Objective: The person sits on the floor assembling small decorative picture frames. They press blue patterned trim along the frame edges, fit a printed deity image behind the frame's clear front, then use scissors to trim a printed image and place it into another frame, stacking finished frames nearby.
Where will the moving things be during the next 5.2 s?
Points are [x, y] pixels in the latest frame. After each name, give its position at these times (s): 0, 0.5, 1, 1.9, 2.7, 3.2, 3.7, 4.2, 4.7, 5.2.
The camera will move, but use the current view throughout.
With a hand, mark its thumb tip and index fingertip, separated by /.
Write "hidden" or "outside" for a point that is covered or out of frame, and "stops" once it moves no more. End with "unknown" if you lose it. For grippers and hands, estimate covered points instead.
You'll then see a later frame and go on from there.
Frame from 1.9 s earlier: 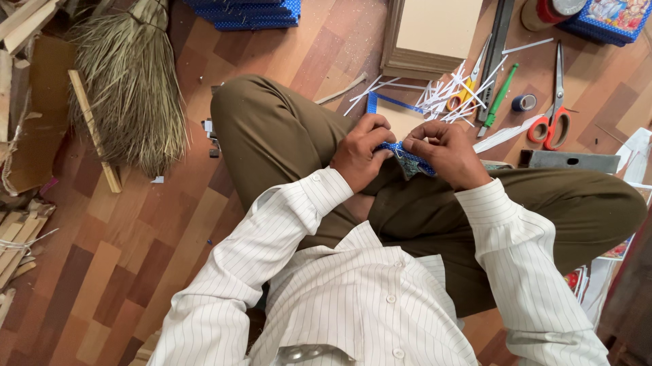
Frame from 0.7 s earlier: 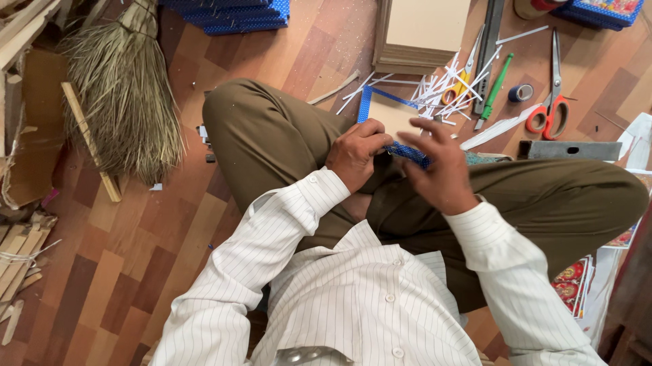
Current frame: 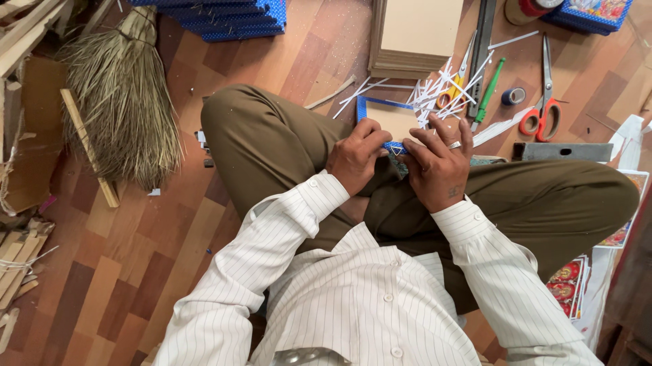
blue-trimmed deity picture frame: [388, 124] [392, 122] [406, 86] [410, 32] [411, 34] stops
roll of blue patterned tape: hidden hidden hidden [428, 90] [335, 71] [339, 66] [338, 60] stops
left hand: [383, 149]/[388, 137] [385, 141]/[390, 134] [382, 86]/[385, 74] [428, 107]/[426, 101] [351, 81]/[339, 81] [357, 76]/[351, 55] [358, 65]/[350, 53] stops
right hand: [404, 155]/[405, 143] [416, 150]/[419, 132] [434, 101]/[435, 89] [446, 62]/[441, 66] [444, 64]/[440, 67] [453, 90]/[459, 71] [444, 86]/[449, 82] [441, 89]/[446, 85] [444, 85]/[450, 81] [443, 84]/[451, 78]

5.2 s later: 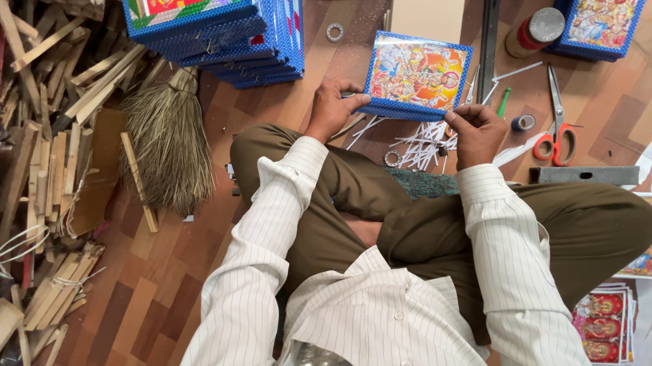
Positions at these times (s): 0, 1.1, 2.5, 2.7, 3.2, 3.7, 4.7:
blue-trimmed deity picture frame: [418, 75] [425, 76] [436, 54] [433, 58] [437, 61] [435, 62] [423, 56]
roll of blue patterned tape: [347, 96] [372, 129] hidden hidden hidden hidden [503, 65]
left hand: [365, 99]/[361, 94] [376, 112]/[378, 111] [391, 38]/[391, 43] [391, 42]/[390, 48] [398, 46]/[390, 55] [400, 44]/[390, 56] [402, 37]/[388, 53]
right hand: [448, 115]/[456, 109] [389, 108]/[394, 108] [474, 76]/[484, 54] [475, 61]/[481, 62] [479, 52]/[481, 61] [478, 54]/[492, 26] [435, 43]/[437, 23]

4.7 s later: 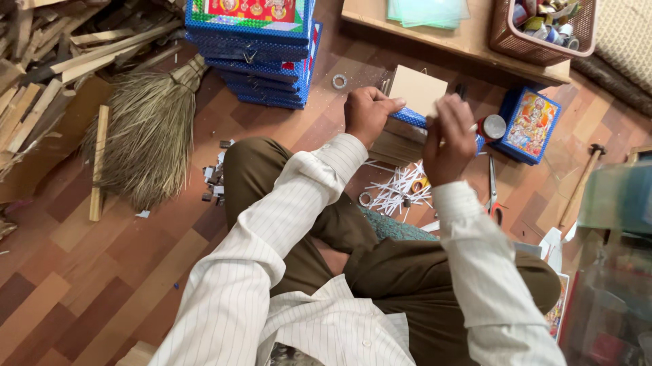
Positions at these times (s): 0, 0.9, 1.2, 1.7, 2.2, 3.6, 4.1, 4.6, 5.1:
blue-trimmed deity picture frame: [418, 121] [419, 121] [422, 128] [417, 129] [413, 127] [385, 117] [441, 142] [377, 183] [357, 248]
roll of blue patterned tape: [478, 143] [477, 141] [467, 151] [465, 150] [465, 142] hidden [474, 135] [425, 138] [400, 202]
left hand: [403, 102]/[388, 111] [405, 121]/[409, 101] [438, 141]/[455, 129] [450, 145]/[456, 142] [444, 138]/[446, 140] [500, 132]/[489, 134] [481, 135]/[479, 122] [416, 132]/[422, 129] [396, 201]/[398, 192]
right hand: [432, 114]/[437, 100] [424, 132]/[426, 114] [492, 143]/[490, 140] [480, 142]/[472, 143] [469, 138]/[474, 136] [464, 125]/[478, 123] [441, 173]/[450, 162] [413, 206]/[410, 198] [399, 212]/[405, 206]

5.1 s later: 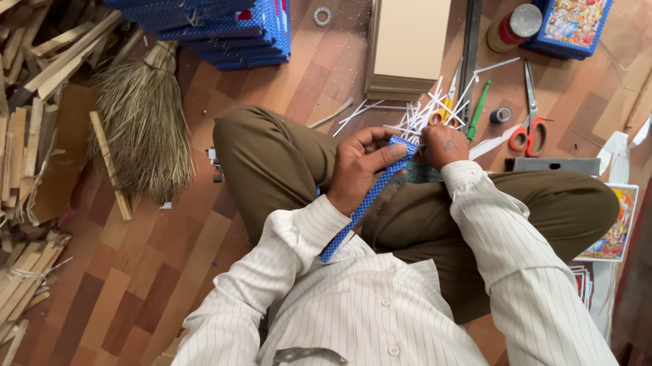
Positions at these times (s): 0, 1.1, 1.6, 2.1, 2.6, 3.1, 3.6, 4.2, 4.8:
blue-trimmed deity picture frame: [365, 205] [374, 222] [373, 226] [361, 227] [359, 229] [359, 242] [362, 248] [361, 242] [362, 237]
roll of blue patterned tape: [404, 146] [408, 154] [409, 158] [400, 149] [389, 153] [399, 158] [404, 161] [402, 156] [376, 145]
left hand: [398, 147]/[401, 136] [407, 157]/[403, 140] [407, 159]/[403, 143] [387, 140]/[394, 139] [368, 142]/[381, 144] [381, 150]/[386, 149] [389, 155]/[396, 156] [385, 145]/[394, 152] [363, 134]/[366, 137]
right hand: [420, 152]/[426, 144] [422, 186]/[428, 176] [414, 184]/[418, 175] [414, 216]/[412, 205] [380, 220]/[388, 206] [379, 219]/[395, 211] [390, 229]/[407, 205] [381, 225]/[395, 203] [374, 221]/[384, 187]

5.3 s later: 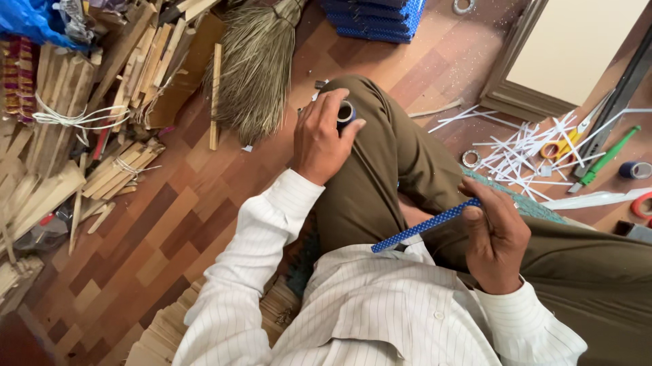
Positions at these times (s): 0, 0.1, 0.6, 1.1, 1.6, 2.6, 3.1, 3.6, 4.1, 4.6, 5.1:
blue-trimmed deity picture frame: [426, 226] [427, 225] [486, 212] [547, 211] [545, 178] [523, 183] [512, 198] [498, 208] [498, 183] [564, 154] [630, 183]
left hand: [364, 117]/[344, 83] [372, 126]/[338, 87] [478, 217]/[482, 203] [485, 152]/[484, 155] [477, 134]/[479, 133] [477, 104]/[498, 127] [508, 137]/[494, 150] [500, 147]/[489, 160] [484, 110]/[486, 126] [503, 145]/[508, 158] [519, 170]/[535, 192]
right hand: [465, 206]/[472, 182] [471, 206]/[472, 188] [501, 209]/[497, 202] outside/[634, 181] [610, 205]/[621, 191] [579, 188]/[574, 161] [548, 181]/[533, 169] [556, 158]/[541, 152] [513, 211]/[493, 203] [553, 203]/[541, 185] [634, 237]/[579, 179]

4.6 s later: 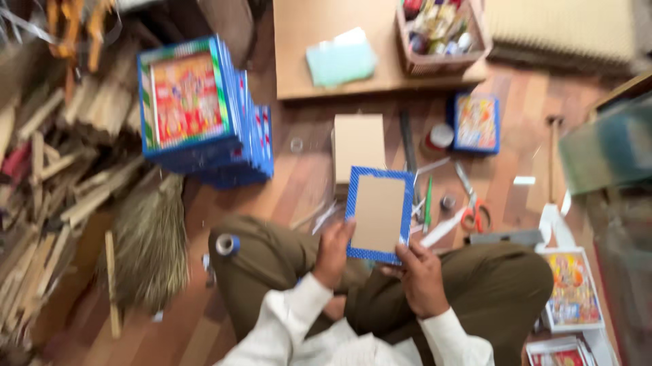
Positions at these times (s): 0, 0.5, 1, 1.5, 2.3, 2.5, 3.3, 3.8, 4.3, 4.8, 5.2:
blue-trimmed deity picture frame: [379, 213] [406, 214] [495, 131] [485, 117] [478, 117] stops
stack of brown backing boards: [360, 148] [360, 148] [360, 148] [360, 148] [360, 148] [360, 148] [360, 148] [359, 154] [353, 165] stops
left hand: [352, 221]/[362, 228] [368, 233]/[386, 243] [387, 283]/[380, 281] [387, 283]/[383, 282] [388, 269]/[384, 266] [393, 254]/[389, 250] [345, 178]/[320, 172] [350, 163]/[351, 178] [348, 178]/[331, 187] [361, 201]/[357, 201] [341, 182]/[337, 160]
right hand: [401, 245]/[390, 237] [438, 245]/[396, 224] [468, 161]/[506, 141] [454, 139]/[501, 117] [452, 137]/[491, 114] [450, 140]/[495, 111] [376, 176]/[389, 164] [376, 167]/[370, 170] [373, 176]/[367, 179] [382, 185]/[387, 172] [402, 186]/[405, 174]

